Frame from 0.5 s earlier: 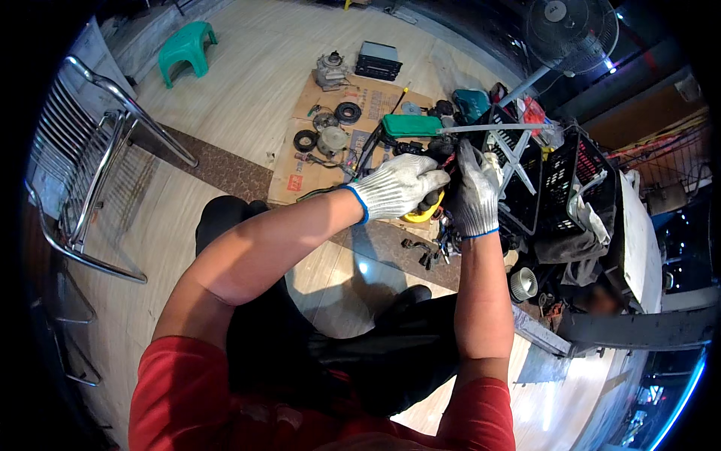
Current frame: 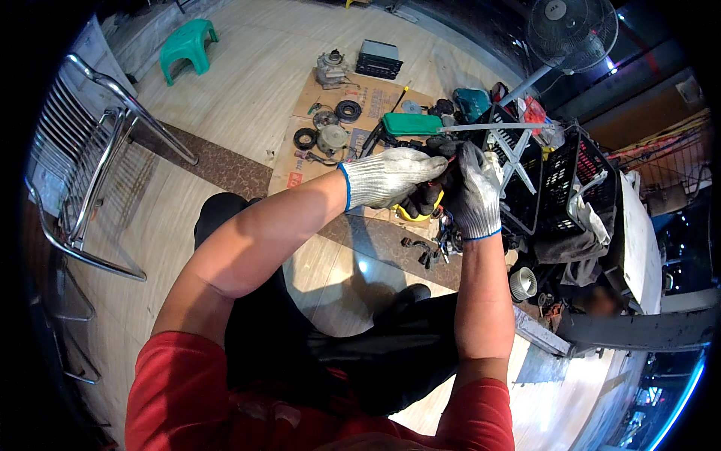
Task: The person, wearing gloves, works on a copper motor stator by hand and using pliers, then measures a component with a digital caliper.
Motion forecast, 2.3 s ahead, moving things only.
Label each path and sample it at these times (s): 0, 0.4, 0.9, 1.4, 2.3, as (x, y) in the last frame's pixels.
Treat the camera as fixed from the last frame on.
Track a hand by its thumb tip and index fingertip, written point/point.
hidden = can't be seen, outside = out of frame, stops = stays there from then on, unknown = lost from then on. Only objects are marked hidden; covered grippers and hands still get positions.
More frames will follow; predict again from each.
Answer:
left hand: (449, 164)/(445, 183) (447, 160)/(448, 185) (436, 175)/(439, 167) (434, 166)/(415, 159) (435, 170)/(420, 161)
right hand: (461, 146)/(446, 144) (478, 142)/(450, 134) (468, 141)/(450, 139) (453, 150)/(446, 162) (456, 155)/(455, 152)

